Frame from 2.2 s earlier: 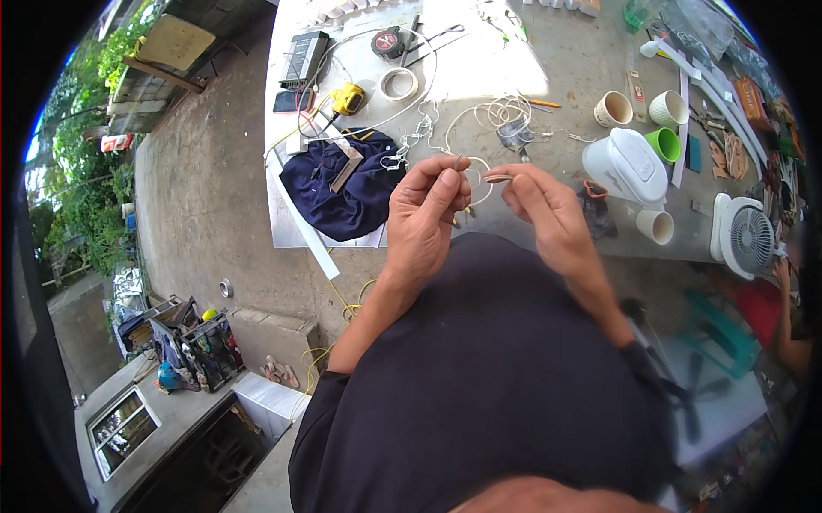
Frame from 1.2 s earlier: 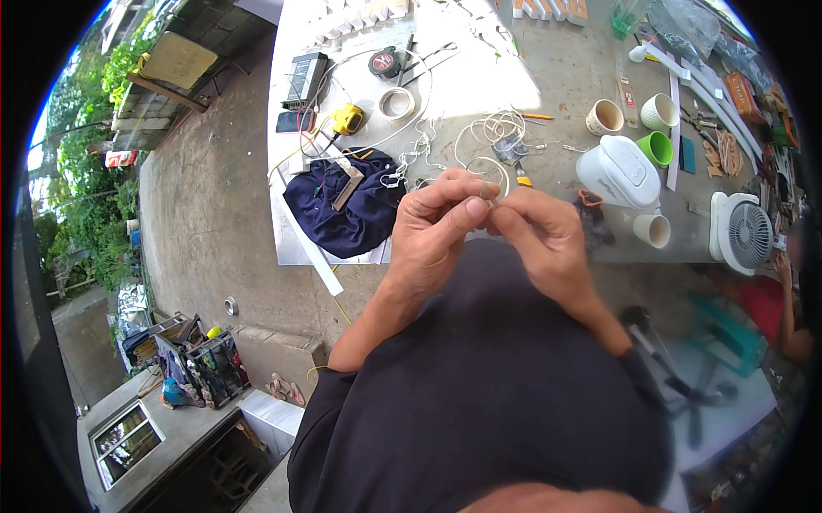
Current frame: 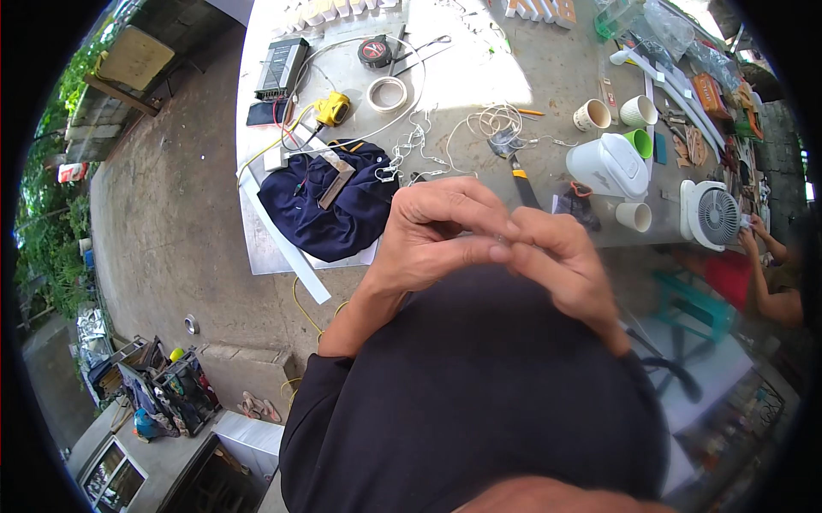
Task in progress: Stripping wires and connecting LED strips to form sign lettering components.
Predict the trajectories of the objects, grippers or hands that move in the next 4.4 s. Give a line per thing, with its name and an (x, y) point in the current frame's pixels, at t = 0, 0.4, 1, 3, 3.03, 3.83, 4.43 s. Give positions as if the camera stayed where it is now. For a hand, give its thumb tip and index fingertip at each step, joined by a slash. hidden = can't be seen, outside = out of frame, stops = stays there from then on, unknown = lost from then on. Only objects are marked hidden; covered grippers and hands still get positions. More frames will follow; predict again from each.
clear-insulated copper speaker wire: (503, 239) (503, 246) (520, 256) (558, 230) (558, 230) (552, 207) (543, 209)
left hand: (503, 258)/(509, 230) (502, 271)/(504, 241) (519, 267)/(513, 259) (557, 244)/(554, 237) (557, 243)/(554, 235) (543, 228)/(539, 211) (539, 231)/(534, 215)
right hand: (511, 251)/(509, 260) (505, 270)/(505, 267) (536, 253)/(527, 238) (565, 227)/(565, 213) (565, 227)/(564, 212) (566, 210)/(567, 201) (558, 204)/(560, 192)

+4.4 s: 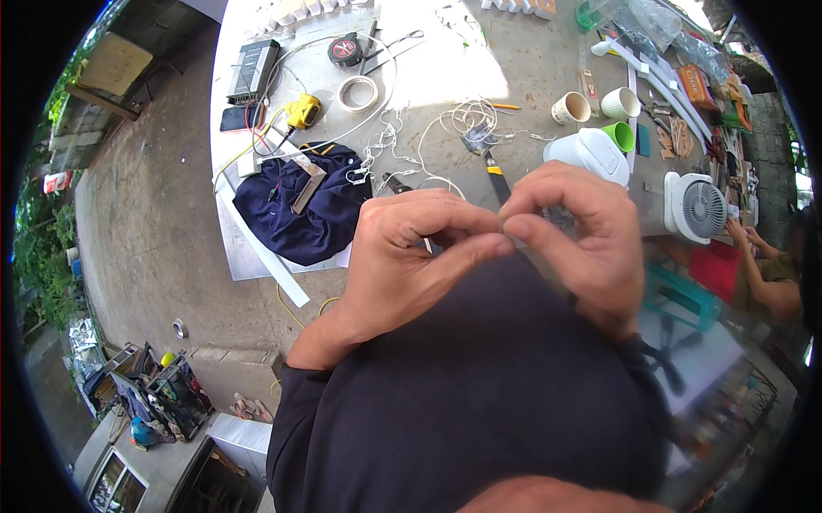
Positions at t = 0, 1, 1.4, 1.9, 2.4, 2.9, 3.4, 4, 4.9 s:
clear-insulated copper speaker wire: (501, 224) (493, 240) (480, 196) (463, 169) (477, 117) (466, 122) (516, 129) (514, 169) (499, 130)
left hand: (499, 247)/(493, 230) (498, 254)/(493, 241) (490, 241)/(492, 215) (480, 190)/(483, 169) (472, 91)/(463, 79) (217, 85)/(309, 25) (492, 89)/(487, 70) (503, 154)/(499, 124) (486, 78)/(488, 74)
right hand: (517, 220)/(519, 207) (510, 234)/(500, 220) (512, 217)/(502, 202) (492, 198)/(487, 123) (492, 155)/(501, 120) (535, 168)/(532, 147) (515, 177)/(526, 115) (552, 203)/(521, 180) (532, 181)/(526, 147)

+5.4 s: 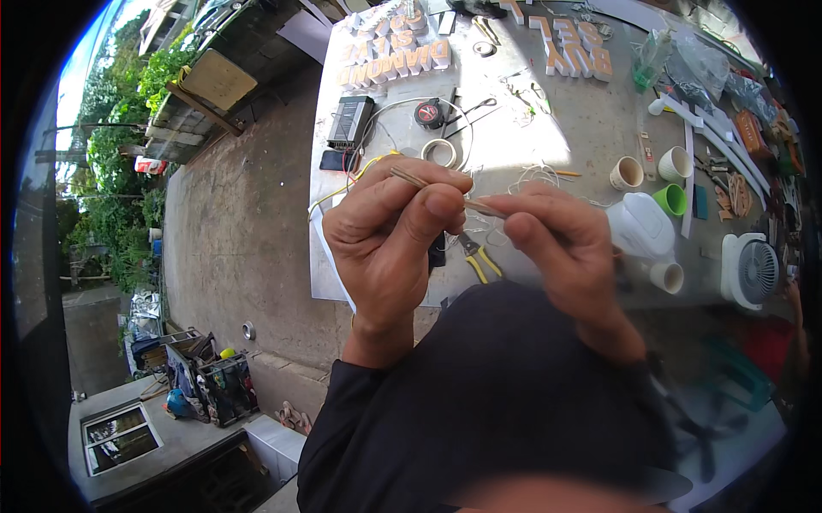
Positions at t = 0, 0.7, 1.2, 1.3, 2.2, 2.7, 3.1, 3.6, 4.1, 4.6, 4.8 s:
clear-insulated copper speaker wire: (475, 205) (444, 229) (437, 221) (436, 216) (448, 245) (438, 223) (432, 198) (432, 201) (434, 202) (415, 199) (411, 204)
left hand: (443, 190)/(453, 179) (399, 228)/(420, 200) (381, 225)/(396, 188) (384, 218)/(395, 182) (452, 268)/(423, 227) (427, 224)/(411, 195) (402, 188)/(402, 167) (406, 191)/(406, 172) (390, 185)/(395, 168) (327, 196)/(350, 162) (314, 200)/(341, 172)
right hand: (503, 233)/(489, 205) (480, 243)/(477, 219) (487, 238)/(493, 219) (488, 228)/(492, 215) (473, 253)/(472, 228) (456, 244)/(461, 206) (458, 213)/(462, 183) (454, 219)/(447, 198) (458, 222)/(452, 204) (470, 220)/(457, 191) (475, 221)/(465, 193)

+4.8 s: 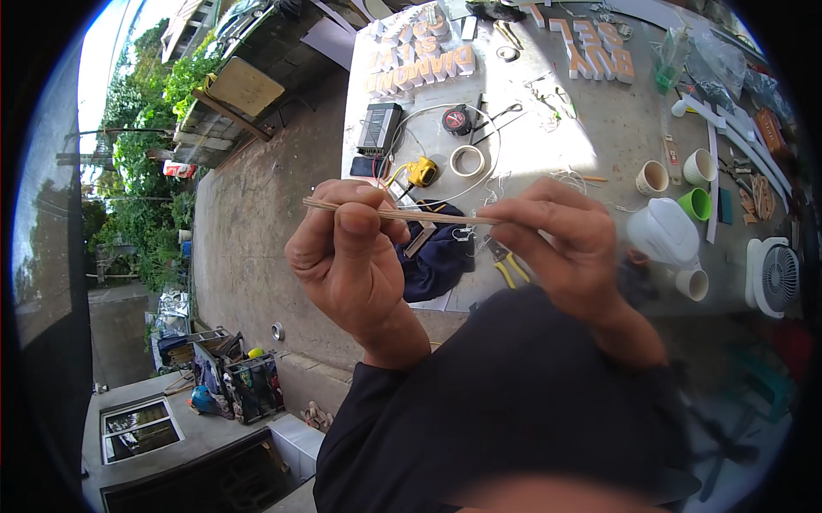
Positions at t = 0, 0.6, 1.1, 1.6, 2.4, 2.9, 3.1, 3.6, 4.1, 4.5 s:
clear-insulated copper speaker wire: (437, 217) (454, 230) (465, 226) (489, 214) (476, 201) (460, 205) (454, 209) (454, 225) (439, 217) (521, 240)
left hand: (346, 214)/(371, 187) (377, 243)/(402, 205) (389, 233)/(423, 190) (460, 207)/(447, 189) (429, 166)/(381, 116) (409, 168)/(368, 127) (405, 180)/(356, 127) (413, 230)/(356, 150) (465, 237)/(434, 178) (504, 227)/(490, 182)
right hand: (499, 232)/(488, 206) (508, 233)/(510, 220) (524, 239)/(516, 254) (529, 229)/(524, 228) (521, 235)/(513, 240) (513, 239)/(504, 245) (511, 242)/(502, 247) (511, 240)/(495, 241) (485, 238)/(461, 224) (507, 241)/(500, 224)

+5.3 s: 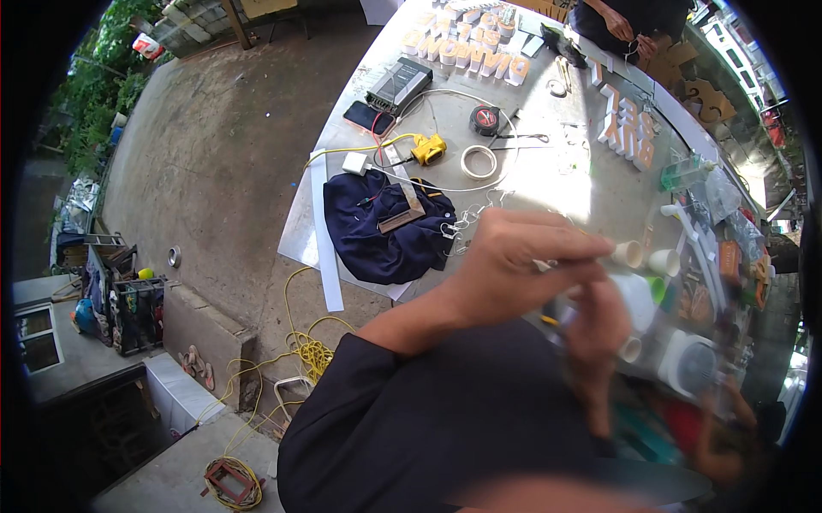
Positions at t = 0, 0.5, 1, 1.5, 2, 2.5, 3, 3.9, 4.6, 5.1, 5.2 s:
clear-insulated copper speaker wire: (545, 265) (507, 248) (472, 239) (464, 221) (463, 215) (477, 232) (486, 223) (488, 199) (457, 209) (454, 220) (459, 217)
left hand: (590, 269)/(608, 242) (551, 248)/(567, 214) (509, 241)/(523, 208) (496, 222)/(506, 186) (496, 230)/(505, 191) (465, 205)/(468, 150) (461, 183)/(464, 124) (451, 137)/(447, 99) (395, 164)/(387, 117) (374, 173)/(365, 131) (395, 181)/(385, 127)
right hand: (583, 284)/(583, 271) (566, 270)/(558, 262) (514, 269)/(508, 257) (503, 260)/(490, 236) (509, 274)/(489, 265) (492, 271)/(479, 263) (513, 283)/(504, 274) (534, 271)/(523, 260) (519, 273)/(513, 268) (522, 292)/(522, 282) (528, 288)/(530, 281)

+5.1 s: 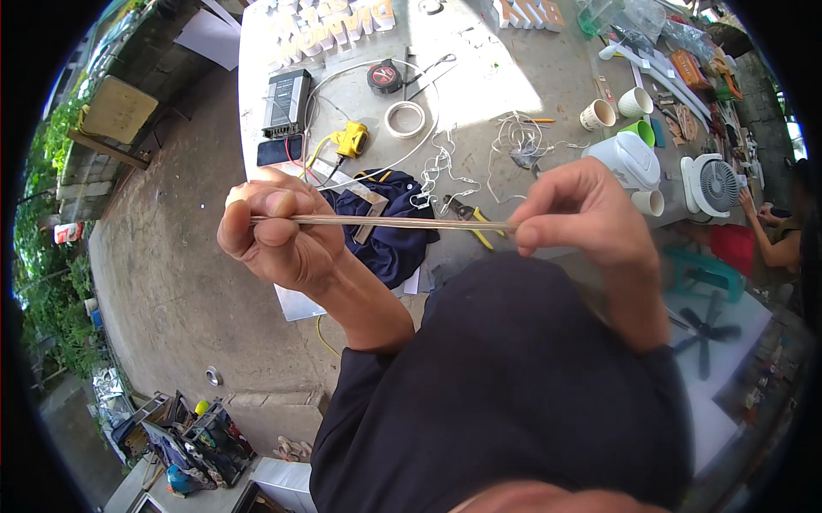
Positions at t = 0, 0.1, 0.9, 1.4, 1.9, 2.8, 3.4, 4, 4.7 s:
clear-insulated copper speaker wire: (405, 223) (408, 213) (434, 205) (413, 217) (410, 180) (423, 208) (392, 199) (437, 207) (392, 246)
left hand: (282, 242)/(233, 213) (308, 234)/(248, 191) (335, 198)/(274, 161) (281, 215)/(221, 192) (259, 180)/(218, 171) (323, 209)/(273, 195) (274, 194)/(225, 185) (334, 204)/(208, 167) (268, 282)/(210, 256)
right hand: (529, 239)/(522, 228) (533, 230)/(530, 220) (544, 228)/(539, 218) (535, 227)/(522, 221) (534, 201)/(525, 191) (543, 212)/(540, 208) (516, 212)/(520, 200) (548, 232)/(545, 220) (539, 244)/(531, 230)

